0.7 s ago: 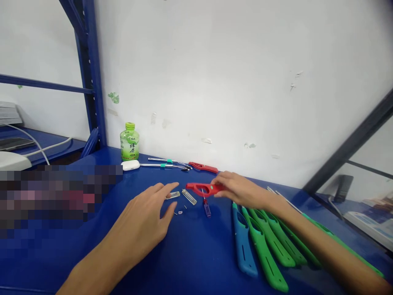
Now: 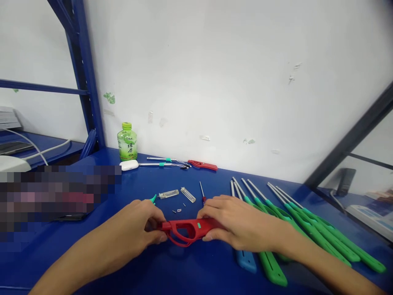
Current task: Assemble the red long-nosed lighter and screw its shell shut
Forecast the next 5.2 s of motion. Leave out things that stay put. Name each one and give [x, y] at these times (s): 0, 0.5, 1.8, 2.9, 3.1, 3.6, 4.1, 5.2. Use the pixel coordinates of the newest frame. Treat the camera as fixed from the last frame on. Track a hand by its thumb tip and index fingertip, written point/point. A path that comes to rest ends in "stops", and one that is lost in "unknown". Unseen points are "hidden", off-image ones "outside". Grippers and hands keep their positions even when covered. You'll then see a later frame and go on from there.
red lighter shell cover half: [193, 227] [213, 182] hidden [216, 185] stops
metal nozzle tube with green collar and wires: [161, 165] [161, 165] [175, 181] [156, 213] [151, 219] [148, 227] [157, 228] [112, 227]
left hand: [168, 231]/[166, 240] [155, 231]/[162, 233] [168, 195]/[175, 174] [159, 214]/[162, 220] [151, 222]/[157, 224] [145, 228]/[153, 230] [155, 221]/[152, 235] [144, 204]/[149, 201]
right hand: [203, 242]/[201, 227] [218, 188]/[219, 182] [186, 178]/[188, 178] [193, 230]/[187, 214] [192, 228]/[187, 215] [190, 233]/[187, 228] [191, 234]/[189, 229] [191, 242]/[188, 234]

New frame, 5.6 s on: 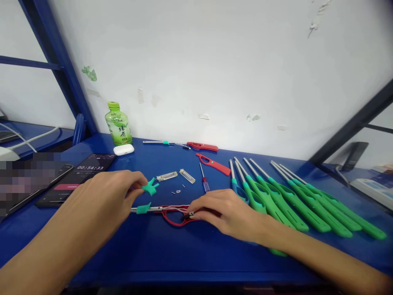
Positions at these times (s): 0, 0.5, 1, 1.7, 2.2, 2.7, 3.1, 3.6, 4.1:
red lighter shell base half: [185, 216] [191, 215] stops
green plastic trigger: [150, 188] [176, 215] [181, 212] [184, 209] [186, 210] [185, 209] [186, 210] stops
left hand: [140, 188]/[144, 191] [163, 208]/[166, 215] [171, 205]/[170, 213] [171, 203]/[173, 211] [170, 201]/[178, 208] [168, 201]/[176, 209] [170, 202]/[174, 210] stops
right hand: [192, 217]/[187, 214] [194, 207]/[189, 208] [192, 208]/[192, 208] [192, 211]/[195, 205] [193, 213]/[195, 211] [194, 211]/[193, 210] [196, 215]/[194, 211] [198, 215]/[194, 212] [199, 219]/[193, 214]

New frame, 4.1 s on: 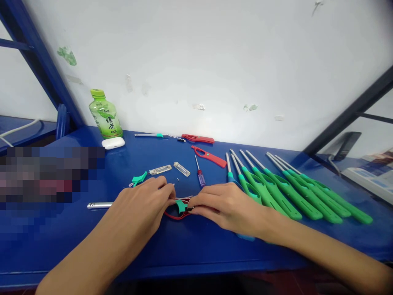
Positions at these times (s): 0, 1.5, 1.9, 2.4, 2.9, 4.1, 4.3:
left hand: [166, 197]/[167, 203] [178, 207]/[171, 210] [177, 206]/[173, 212] [177, 205]/[172, 212] [176, 206]/[172, 212] [173, 206]/[171, 212] [172, 203]/[171, 211]
right hand: [192, 212]/[186, 207] [193, 213]/[194, 211] [193, 211]/[195, 211] [193, 207]/[198, 207] [192, 208]/[193, 205] [194, 209]/[189, 207] [195, 207]/[189, 207]

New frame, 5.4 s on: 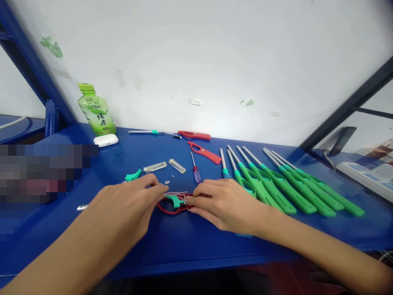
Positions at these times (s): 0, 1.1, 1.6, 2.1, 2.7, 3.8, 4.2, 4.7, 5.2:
red lighter shell base half: [182, 204] [181, 204] [181, 203] [185, 202] [192, 200] stops
metal nozzle tube with green collar and wires: [84, 207] hidden [153, 197] [153, 198] [117, 206] stops
clear plastic gas tank: [177, 166] [177, 166] [177, 166] [177, 166] [177, 166] [174, 161] [182, 159] [198, 166] [192, 174]
tiny silver valve piece: [167, 182] [167, 182] [167, 182] [167, 182] [167, 182] [167, 182] [167, 182] [171, 177] [177, 179]
right hand: [190, 211]/[187, 205] [191, 207]/[188, 204] [191, 208]/[187, 204] [201, 198]/[213, 207] [199, 177]/[195, 177] [173, 166]/[176, 159] [185, 161]/[187, 159] [197, 168]/[197, 169] [192, 179]/[186, 174]

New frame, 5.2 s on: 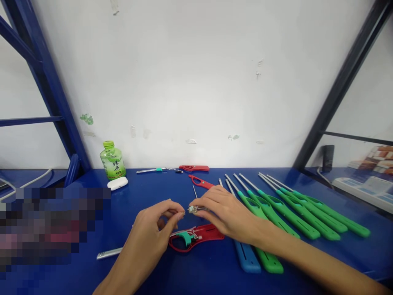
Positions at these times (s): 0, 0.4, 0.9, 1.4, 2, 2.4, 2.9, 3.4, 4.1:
clear plastic gas tank: [195, 210] [195, 217] [195, 218] [195, 223] [205, 208] [207, 222] [204, 221] stops
tiny silver valve piece: [184, 215] [188, 217] [189, 218] [191, 224] hidden hidden hidden hidden hidden
left hand: [184, 211]/[184, 218] [191, 214]/[189, 221] [190, 213]/[182, 221] [190, 215]/[171, 235] [190, 222]/[194, 225] [192, 226]/[194, 239] [191, 225]/[192, 232] stops
right hand: [196, 214]/[191, 209] [195, 221]/[190, 216] [197, 220]/[190, 215] [207, 220]/[191, 214] [208, 203]/[206, 213] [206, 218]/[210, 228] [205, 222]/[206, 226] stops

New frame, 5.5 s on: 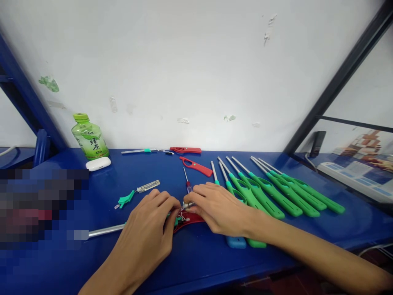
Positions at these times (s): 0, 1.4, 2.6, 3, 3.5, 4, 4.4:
clear plastic gas tank: [189, 205] [189, 205] [190, 204] [191, 203] [189, 205] [192, 202] [196, 209]
left hand: [175, 207]/[180, 215] [174, 205]/[178, 212] [176, 203]/[179, 210] [177, 205]/[180, 210] [182, 206]/[184, 209] [174, 205]/[182, 204] [172, 212]/[177, 217]

